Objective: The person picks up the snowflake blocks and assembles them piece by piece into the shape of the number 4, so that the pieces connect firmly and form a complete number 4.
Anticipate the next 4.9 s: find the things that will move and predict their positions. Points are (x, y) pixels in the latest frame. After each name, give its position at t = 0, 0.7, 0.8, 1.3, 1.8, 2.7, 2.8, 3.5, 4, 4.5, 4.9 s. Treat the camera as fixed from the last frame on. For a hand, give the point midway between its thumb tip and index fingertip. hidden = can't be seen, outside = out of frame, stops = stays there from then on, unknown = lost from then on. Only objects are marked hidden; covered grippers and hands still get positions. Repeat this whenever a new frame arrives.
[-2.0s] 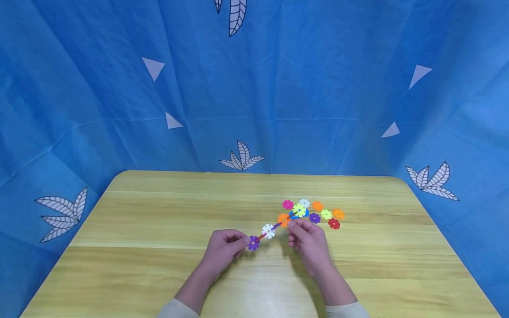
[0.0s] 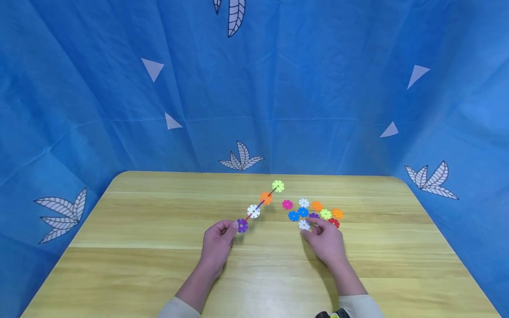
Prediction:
chain of connected snowflake blocks: (254, 211) (255, 212) (254, 212) (254, 213) (255, 213) (257, 212) (257, 212) (260, 214) (262, 215) stops
white snowflake block: (304, 225) (304, 225) (304, 225) (302, 229) (299, 232) (282, 229) (280, 229) (265, 229) (260, 230) stops
right hand: (305, 224) (306, 224) (306, 225) (304, 229) (302, 235) (285, 233) (282, 233) (268, 232) (265, 231) stops

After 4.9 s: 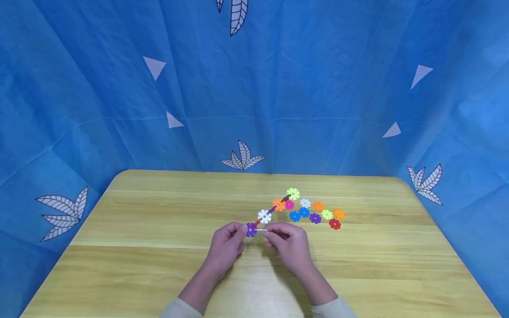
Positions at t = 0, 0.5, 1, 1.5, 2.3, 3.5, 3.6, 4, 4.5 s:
chain of connected snowflake blocks: (265, 216) (264, 217) (263, 219) (264, 215) (261, 210) (259, 208) stops
white snowflake block: (262, 230) (261, 232) (260, 232) (260, 229) (257, 224) stops
right hand: (264, 231) (266, 232) (264, 233) (264, 229) (267, 226) (290, 217) (290, 218) (290, 222) (294, 218)

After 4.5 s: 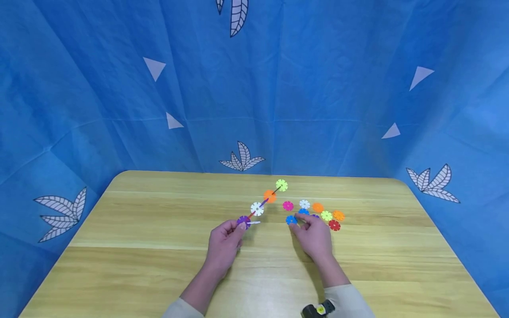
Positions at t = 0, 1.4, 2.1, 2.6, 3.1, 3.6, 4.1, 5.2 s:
blue snowflake block: (291, 220) (290, 225) (284, 224) (275, 226) (270, 226) (267, 226) (266, 228) (263, 226)
left hand: (248, 225) (248, 227) (249, 227) (249, 227) (250, 229) (250, 229) (251, 230) (258, 231)
right hand: (293, 219) (293, 229) (288, 227) (280, 228) (275, 229) (273, 229) (271, 231) (268, 228)

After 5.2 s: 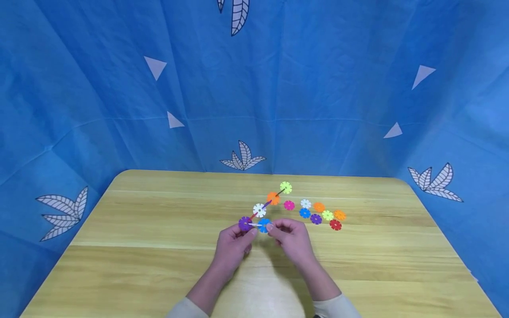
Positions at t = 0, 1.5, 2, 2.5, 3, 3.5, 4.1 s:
chain of connected snowflake blocks: (259, 210) (251, 207) stops
white snowflake block: (254, 224) (246, 221) stops
blue snowflake block: (264, 225) (257, 222) stops
right hand: (269, 227) (288, 228) (313, 228) (330, 227) (333, 224) (337, 223) (337, 229)

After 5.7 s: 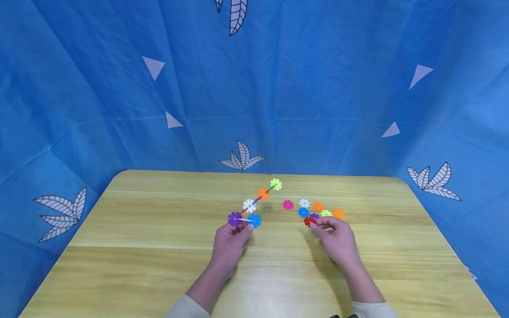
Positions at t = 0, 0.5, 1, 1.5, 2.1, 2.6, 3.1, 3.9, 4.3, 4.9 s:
red snowflake block: (310, 222) (296, 223) (283, 225) (273, 226) (268, 227) (268, 229) (269, 229) (266, 225) (263, 222) (260, 221)
right hand: (313, 225) (300, 227) (287, 229) (278, 229) (272, 230) (271, 230) (269, 230) (271, 227) (285, 223) (304, 216)

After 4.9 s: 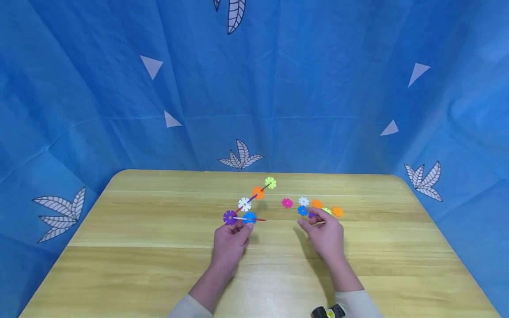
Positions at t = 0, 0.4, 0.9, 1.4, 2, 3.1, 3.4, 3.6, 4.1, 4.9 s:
purple snowflake block: (313, 215) (313, 215) (314, 216) (313, 215) (313, 218) (302, 222) (295, 223) (292, 223) (284, 223) (276, 221)
right hand: (303, 214) (309, 213) (314, 214) (315, 214) (315, 220) (306, 225) (300, 227) (296, 227) (289, 226) (281, 222)

